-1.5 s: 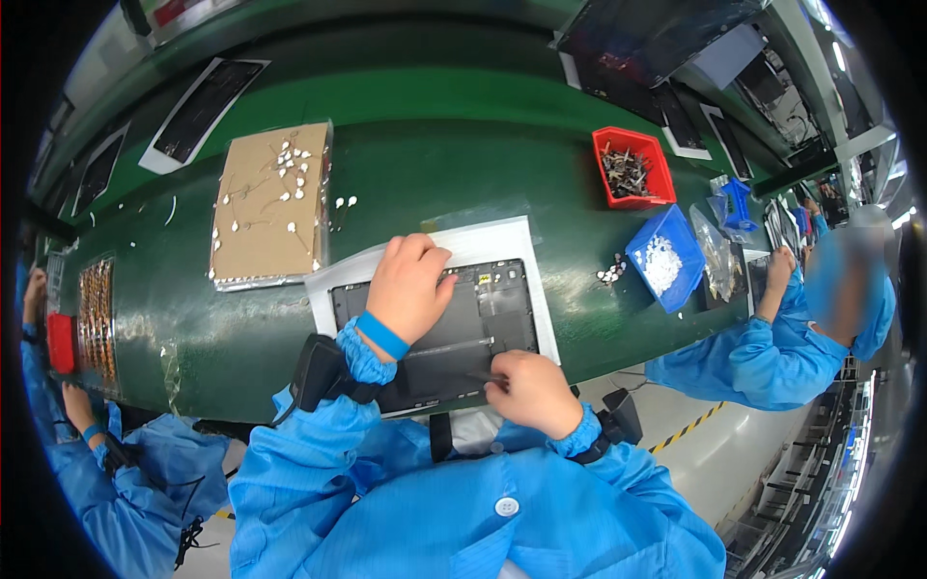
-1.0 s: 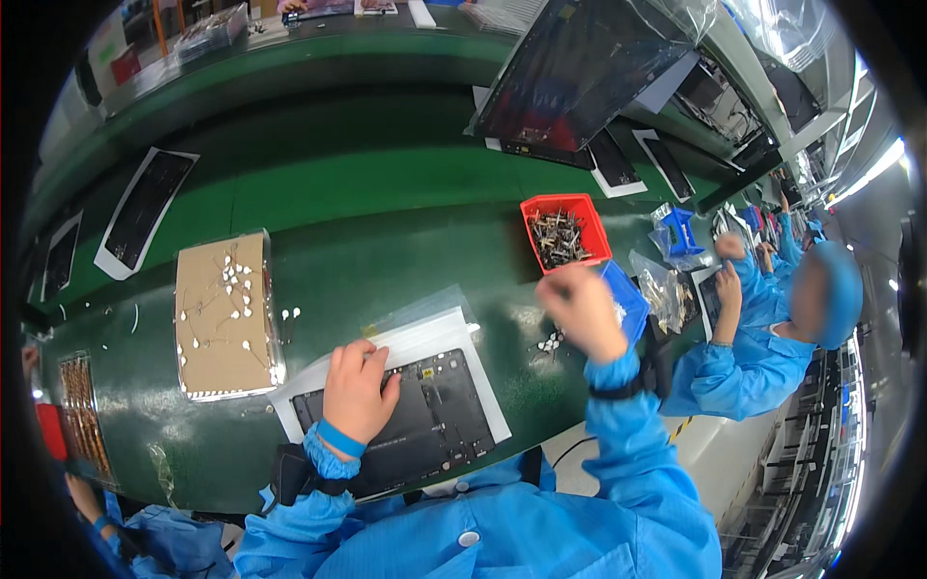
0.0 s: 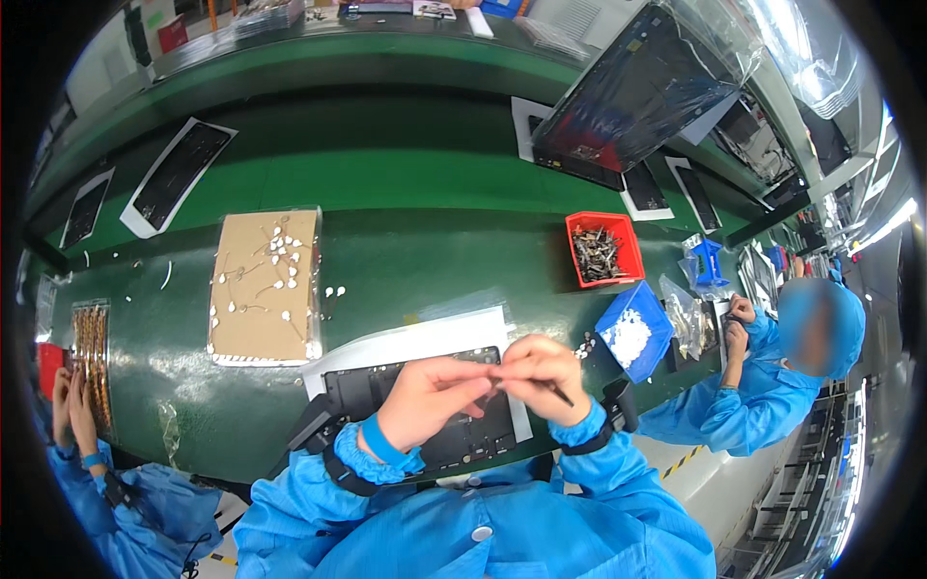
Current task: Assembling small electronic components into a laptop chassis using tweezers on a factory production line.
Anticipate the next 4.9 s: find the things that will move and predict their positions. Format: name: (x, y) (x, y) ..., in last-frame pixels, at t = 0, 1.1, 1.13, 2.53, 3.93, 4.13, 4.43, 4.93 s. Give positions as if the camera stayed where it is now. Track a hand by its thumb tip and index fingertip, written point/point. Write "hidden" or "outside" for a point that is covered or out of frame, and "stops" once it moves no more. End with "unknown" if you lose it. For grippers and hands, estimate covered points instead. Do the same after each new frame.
black tweezers: (553, 389) (514, 337) (514, 338) (476, 336) (493, 369) stops
left hand: (480, 384)/(488, 373) (407, 366)/(402, 336) (409, 368)/(404, 337) (417, 372)/(422, 353) (415, 379)/(428, 366) (420, 380)/(431, 367) (421, 379)/(431, 365) (396, 372)/(393, 358)
right hand: (507, 379)/(502, 367) (500, 347)/(512, 348) (500, 346)/(513, 348) (447, 339)/(459, 333) (461, 373)/(475, 368) (461, 374)/(473, 367) (460, 374)/(472, 369) (452, 373)/(463, 371)

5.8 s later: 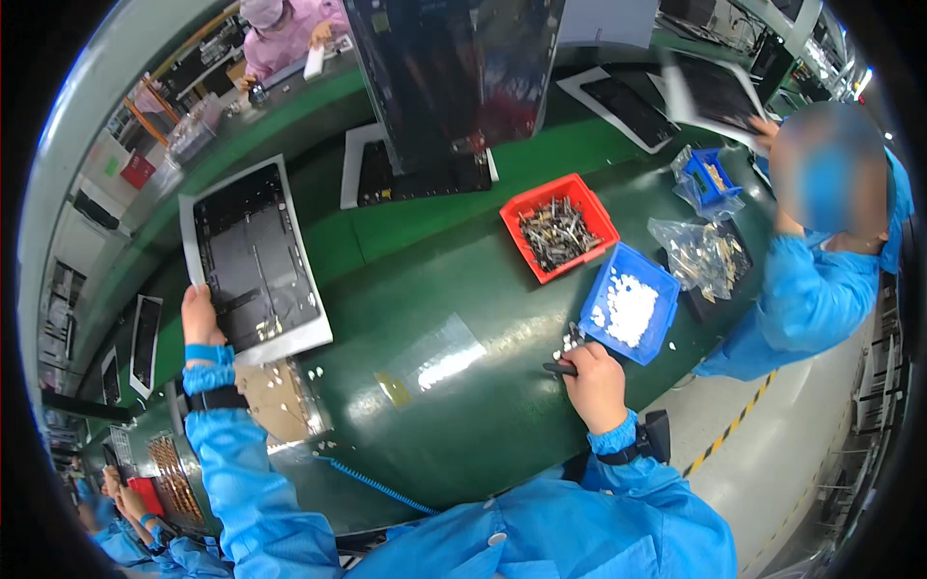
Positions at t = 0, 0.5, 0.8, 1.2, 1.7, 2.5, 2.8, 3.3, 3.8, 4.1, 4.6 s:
black tweezers: (561, 369) (558, 378) (541, 406) (541, 407) (522, 395) (562, 400) (593, 358) (568, 452) (504, 468) (499, 466) (562, 309)
black chassis with white foam sheet: (255, 258) (252, 254) (220, 277) stops
black chassis with white foam sheet: (423, 171) (423, 171) (423, 171) (401, 174) (268, 258) (427, 463) stops
left hand: (201, 284)/(210, 282) (239, 236)/(237, 231) (335, 217)/(330, 217) (351, 189)/(335, 189) (185, 231)/(192, 224) (537, 407)/(534, 402) (532, 410)/(533, 408) (523, 458)/(525, 456) (417, 400)/(412, 390) (421, 397)/(420, 389) (414, 415)/(418, 411)
right hand: (566, 370)/(569, 360) (579, 374)/(576, 368) (559, 399)/(551, 393) (555, 402)/(550, 395) (548, 385)/(547, 378) (552, 396)/(552, 392) (601, 364)/(603, 357) (535, 459)/(532, 449) (497, 473)/(494, 468) (496, 470)/(500, 466) (545, 318)/(551, 310)

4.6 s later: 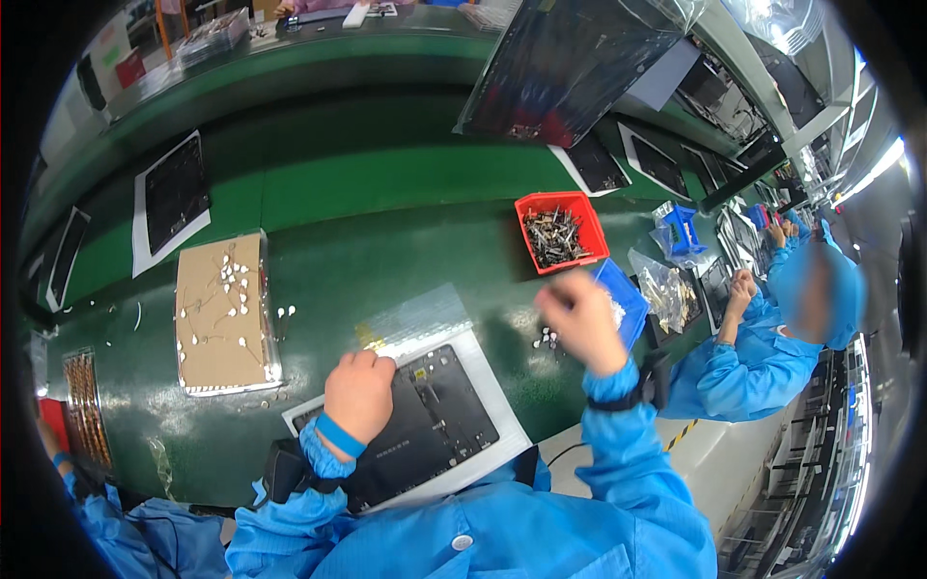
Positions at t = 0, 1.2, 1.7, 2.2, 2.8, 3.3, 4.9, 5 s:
black tweezers: (559, 297) (594, 211) (490, 338) (476, 333) (438, 329) (437, 339) (461, 377) (461, 377)
left hand: (382, 377)/(388, 373) (399, 384)/(398, 380) (403, 379)/(402, 376) (404, 385)/(404, 379) (391, 389)/(389, 360) (391, 391)/(389, 359) (380, 402)/(387, 391) (380, 401)/(387, 390)
right hand: (542, 301)/(547, 296) (568, 229)/(572, 226) (468, 355)/(471, 349) (466, 350)/(478, 345) (410, 342)/(417, 328) (408, 346)/(418, 338) (431, 386)/(440, 375) (431, 386)/(440, 375)

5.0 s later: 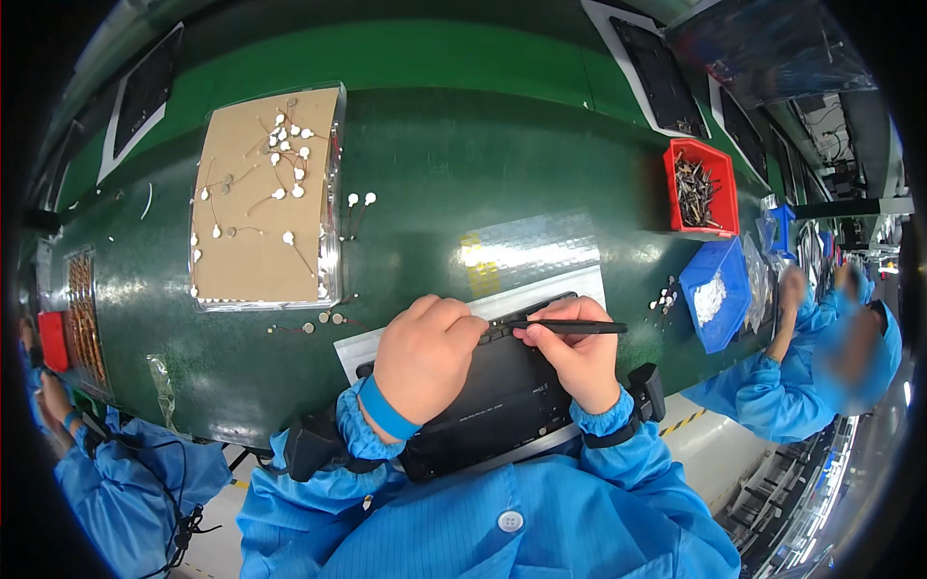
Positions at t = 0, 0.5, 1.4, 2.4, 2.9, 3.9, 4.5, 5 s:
black tweezers: (571, 327) (570, 325) (568, 335) (649, 319) (700, 341) (702, 359) (712, 339) (697, 347)
black chassis with white foam sheet: (478, 391) (478, 391) (481, 387) (390, 20) outside stops
black chassis with white foam sheet: (659, 80) (659, 80) (659, 80) (659, 80) (637, 94) (640, 52) (582, 312) (721, 408)
left hand: (465, 338)/(478, 327) (477, 346)/(496, 329) (452, 341)/(446, 327) (338, 25)/(334, 22) (557, 95)/(569, 95) outside (321, 238)/(311, 188) (659, 274)/(695, 215)
right hand: (532, 330)/(545, 319) (529, 330)/(542, 318) (524, 335)/(542, 328) (644, 316)/(657, 308) (686, 313)/(695, 310) (686, 335)/(695, 332) (696, 322)/(703, 325) (683, 333)/(684, 337)

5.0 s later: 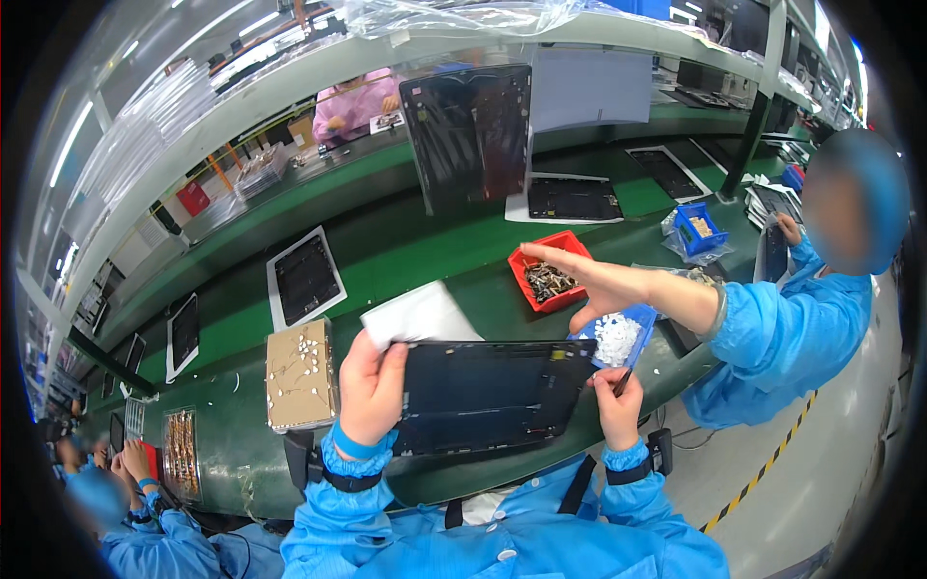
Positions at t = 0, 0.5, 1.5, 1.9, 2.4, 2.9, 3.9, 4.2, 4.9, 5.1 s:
black tweezers: (621, 382) (631, 408) (580, 415) (581, 408) (581, 407) (578, 412) (566, 418) (564, 415) (601, 391) (620, 391)
black chassis with white foam sheet: (490, 395) (563, 317) (512, 218) (514, 212) (517, 205) (539, 206) (519, 211) (489, 222) (302, 400) (427, 458)
left hand: (395, 344)/(394, 315) (555, 224)/(571, 207) (459, 248)/(460, 242) (464, 238)/(460, 228) (474, 228)/(467, 212) (491, 238)/(471, 227) (454, 242)/(453, 237) (431, 219)/(427, 216) (231, 327)/(238, 298) (445, 398)/(446, 384)
right hand: (598, 379)/(602, 381) (609, 394)/(614, 398) (565, 406)/(571, 406) (570, 403)/(574, 400) (570, 402)/(575, 399) (568, 406)/(573, 400) (557, 411)/(563, 405) (556, 412)/(564, 403) (584, 386)/(585, 386) (594, 386)/(596, 384)

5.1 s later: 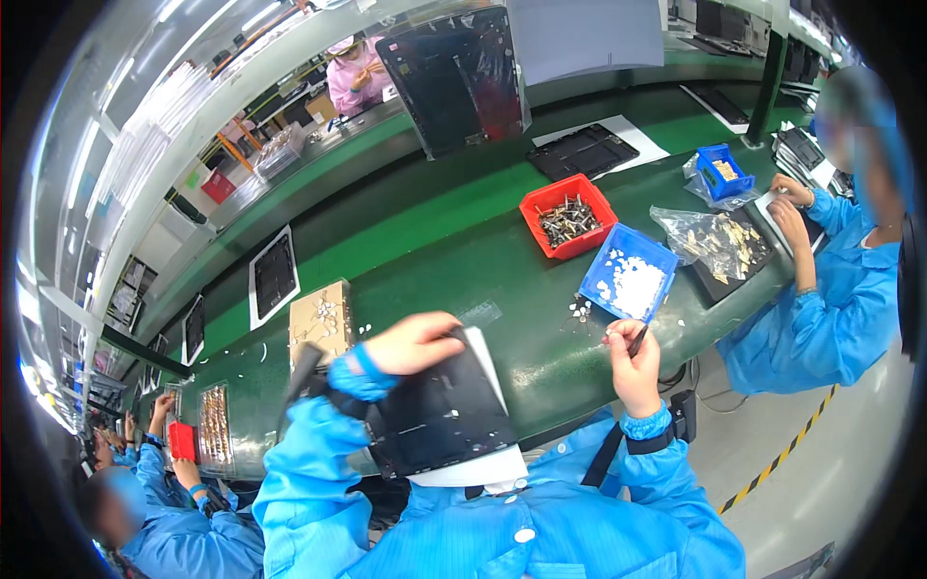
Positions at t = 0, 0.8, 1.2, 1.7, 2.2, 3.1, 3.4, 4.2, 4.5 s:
black tweezers: (637, 340) (606, 329) (571, 389) (530, 428) (506, 443) (552, 212) (572, 192) (521, 319) (518, 314)
left hand: (453, 347)/(456, 333) (559, 357)/(558, 352) (537, 380)/(544, 382) (462, 383)/(464, 369) (450, 365)/(446, 359) stops
right hand: (610, 334)/(612, 332) (608, 334)/(606, 320) (543, 390)/(543, 376) (511, 437)/(517, 429) (501, 450)/(508, 442) (556, 224)/(564, 220) (565, 208)/(569, 204) (522, 335)/(534, 333) (520, 325)/(531, 325)

